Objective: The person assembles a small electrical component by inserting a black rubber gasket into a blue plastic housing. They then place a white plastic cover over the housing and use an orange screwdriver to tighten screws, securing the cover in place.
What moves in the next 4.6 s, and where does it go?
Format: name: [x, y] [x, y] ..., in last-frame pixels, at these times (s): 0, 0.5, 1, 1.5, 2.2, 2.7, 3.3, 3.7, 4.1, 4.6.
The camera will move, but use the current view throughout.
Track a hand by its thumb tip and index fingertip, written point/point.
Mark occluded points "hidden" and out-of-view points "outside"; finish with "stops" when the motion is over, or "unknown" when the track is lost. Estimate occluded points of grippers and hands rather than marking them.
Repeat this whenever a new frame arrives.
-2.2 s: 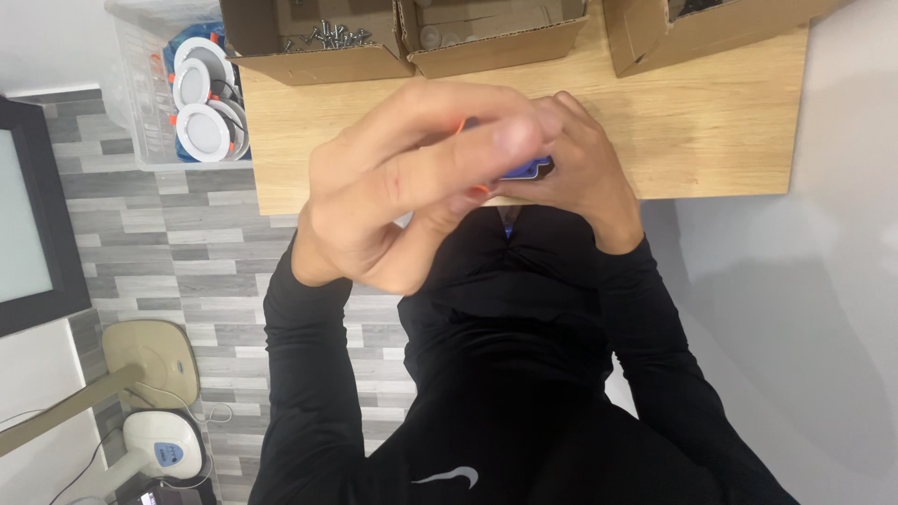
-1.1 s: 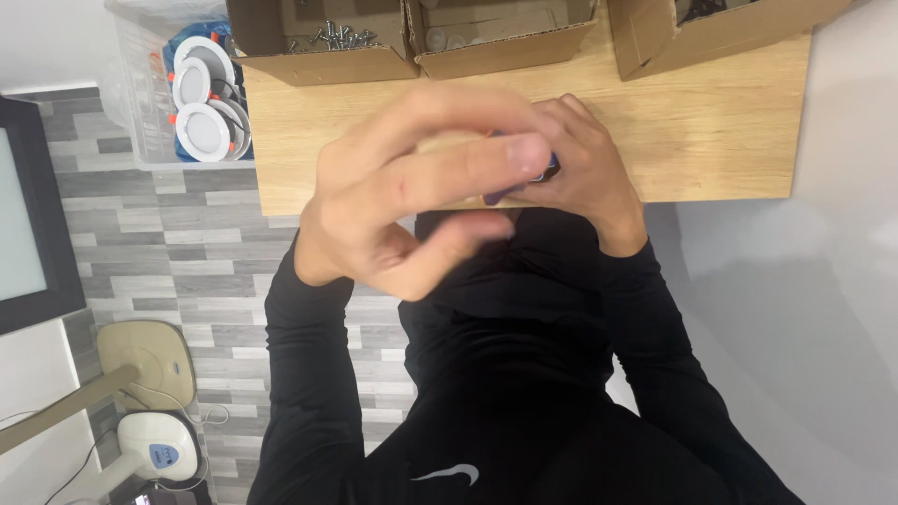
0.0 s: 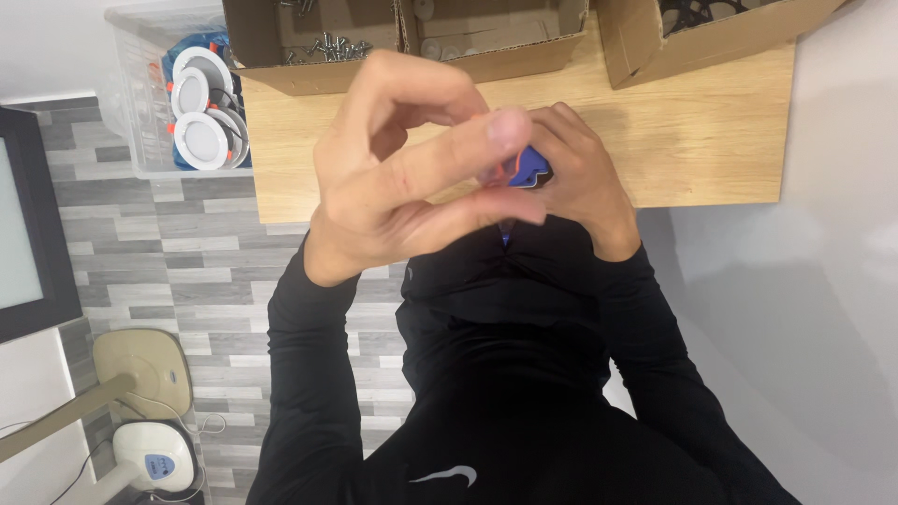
orange screwdriver: [502, 157] [513, 162] [509, 167] [491, 137] [505, 168] [491, 128] [439, 188] [531, 220] [614, 143] outside
blue and white socket housing: [523, 167] [525, 169] [521, 171] [517, 169] [517, 168] [517, 167] [529, 168] [504, 152] stops
left hand: [541, 199]/[512, 118] [545, 238]/[524, 125] [477, 189]/[524, 142] [470, 146]/[506, 80] [512, 136]/[531, 191] [460, 156]/[533, 133] [415, 215]/[525, 193] [578, 258]/[565, 218] [589, 209]/[610, 174] [595, 344]/[604, 355]
right hand: [485, 185]/[511, 153] [477, 192]/[506, 139] [481, 182]/[524, 167] [482, 202]/[517, 148] [475, 188]/[484, 150] [480, 193]/[506, 167] [484, 192]/[506, 139] [588, 277]/[613, 121] [677, 205]/[732, 127] [422, 31]/outside

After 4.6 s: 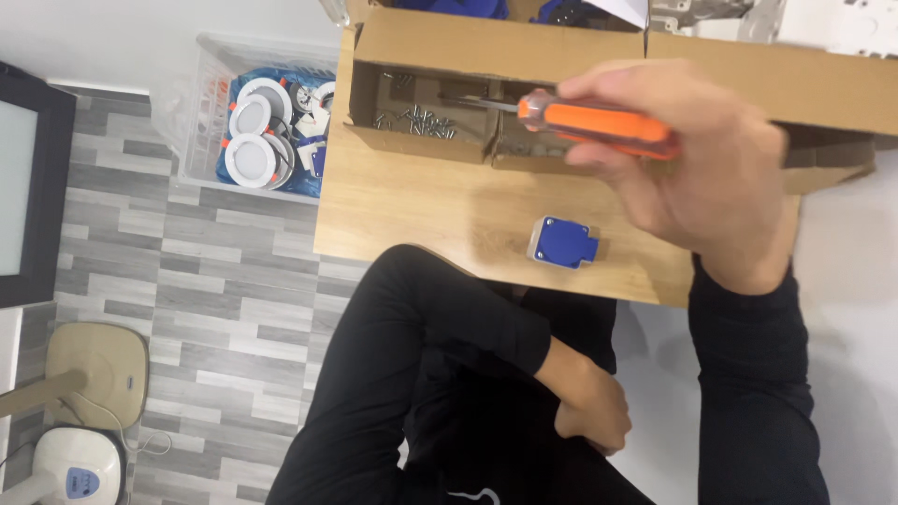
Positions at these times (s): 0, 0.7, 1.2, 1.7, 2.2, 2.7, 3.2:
orange screwdriver: [561, 116] [495, 85] [481, 83] [477, 90] [478, 88] [497, 86] [508, 90]
left hand: [601, 425]/[608, 437] [584, 415]/[585, 427] [578, 414]/[577, 427] [582, 418]/[580, 432] [579, 423]/[575, 437] [569, 422]/[578, 440] [567, 448]/[588, 436]
right hand: [560, 150]/[579, 94] [496, 105]/[500, 71] [484, 100]/[489, 74] [480, 110]/[487, 75] [487, 107]/[491, 71] [505, 99]/[513, 67] [503, 109]/[524, 73]

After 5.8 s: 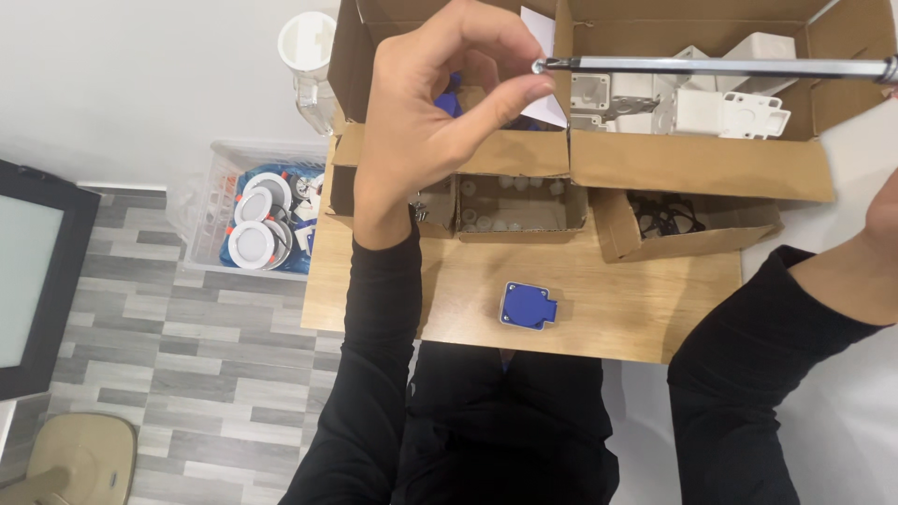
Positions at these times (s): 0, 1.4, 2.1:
orange screwdriver: [863, 69] hidden [683, 252]
blue and white socket housing: [526, 306] [541, 320] [540, 299]
small silver screw: [539, 66] hidden [567, 281]
left hand: [548, 78]/[529, 66] [519, 358]/[556, 345] [569, 335]/[558, 269]

